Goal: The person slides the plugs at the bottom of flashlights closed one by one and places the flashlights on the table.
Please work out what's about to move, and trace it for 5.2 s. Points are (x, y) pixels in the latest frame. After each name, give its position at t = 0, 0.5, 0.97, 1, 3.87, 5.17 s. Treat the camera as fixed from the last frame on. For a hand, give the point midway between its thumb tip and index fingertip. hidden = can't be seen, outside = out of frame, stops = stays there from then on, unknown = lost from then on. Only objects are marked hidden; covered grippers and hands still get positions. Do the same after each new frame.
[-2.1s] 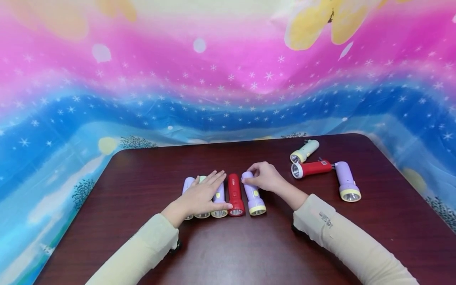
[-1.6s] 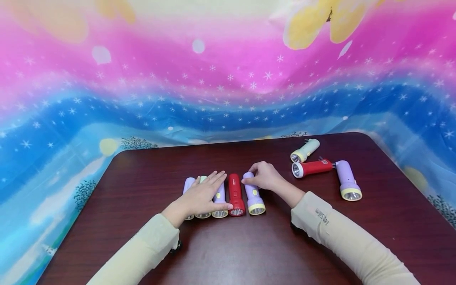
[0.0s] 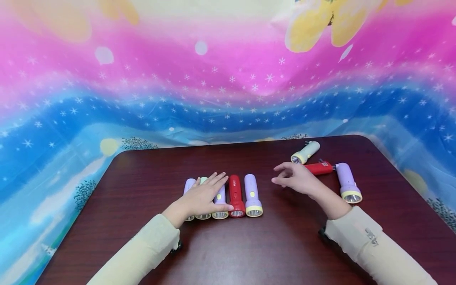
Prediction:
red flashlight with white rim: (316, 169) (316, 169) (311, 170) (311, 170) (304, 170) (300, 169)
right hand: (276, 175) (313, 168) (326, 166) (326, 166) (309, 161) (308, 157)

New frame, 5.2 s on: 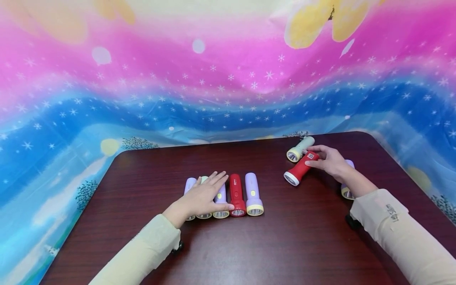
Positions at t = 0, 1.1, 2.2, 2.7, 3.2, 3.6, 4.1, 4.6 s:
red flashlight with white rim: (301, 168) (300, 168) (293, 171) (284, 175) (273, 177) (266, 180) (259, 182) (255, 183)
right hand: (310, 155) (309, 155) (299, 158) (289, 161) (277, 163) (268, 166) (261, 168) (257, 170)

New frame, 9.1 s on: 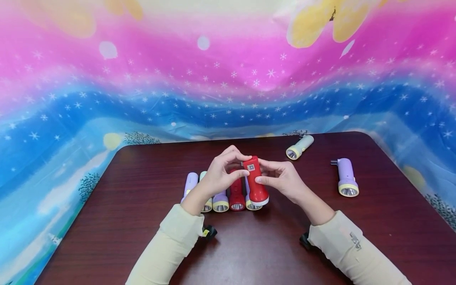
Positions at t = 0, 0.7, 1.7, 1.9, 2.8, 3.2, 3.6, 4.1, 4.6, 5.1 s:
red flashlight with white rim: (255, 180) (256, 179) (260, 175) (262, 175) (274, 174) (275, 176) (273, 179) (272, 184) (270, 186) (268, 188)
left hand: (253, 167) (255, 165) (246, 159) (240, 160) (222, 170) (229, 178) (237, 184) (241, 186) stops
right hand: (258, 170) (258, 169) (263, 164) (265, 164) (275, 162) (273, 165) (271, 168) (266, 171) (264, 173) (262, 174)

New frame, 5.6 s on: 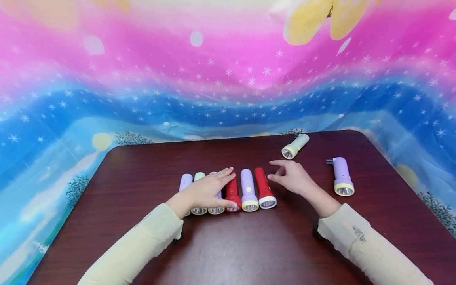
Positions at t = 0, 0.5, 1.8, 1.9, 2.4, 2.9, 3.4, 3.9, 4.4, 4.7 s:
purple flashlight with yellow rim: (342, 177) (342, 177) (342, 177) (341, 175) (335, 177) (336, 179) (333, 176) (322, 174) (313, 169) (307, 167)
right hand: (273, 170) (314, 161) (345, 162) (344, 162) (338, 168) (335, 169) (330, 167) (320, 163) (308, 160) (302, 157)

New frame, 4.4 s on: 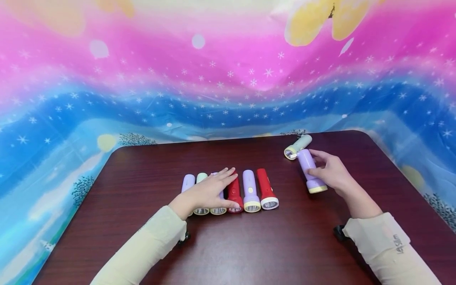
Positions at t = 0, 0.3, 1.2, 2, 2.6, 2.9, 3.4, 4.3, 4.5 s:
purple flashlight with yellow rim: (311, 171) (305, 169) (279, 167) (260, 167) (255, 167) stops
left hand: (240, 190) (241, 189) (240, 160) (246, 149) (247, 150) (246, 152) (246, 153) (244, 153) (242, 153)
right hand: (311, 161) (304, 158) (279, 156) (261, 155) (255, 156) (253, 157) (253, 158) (250, 158) (249, 158)

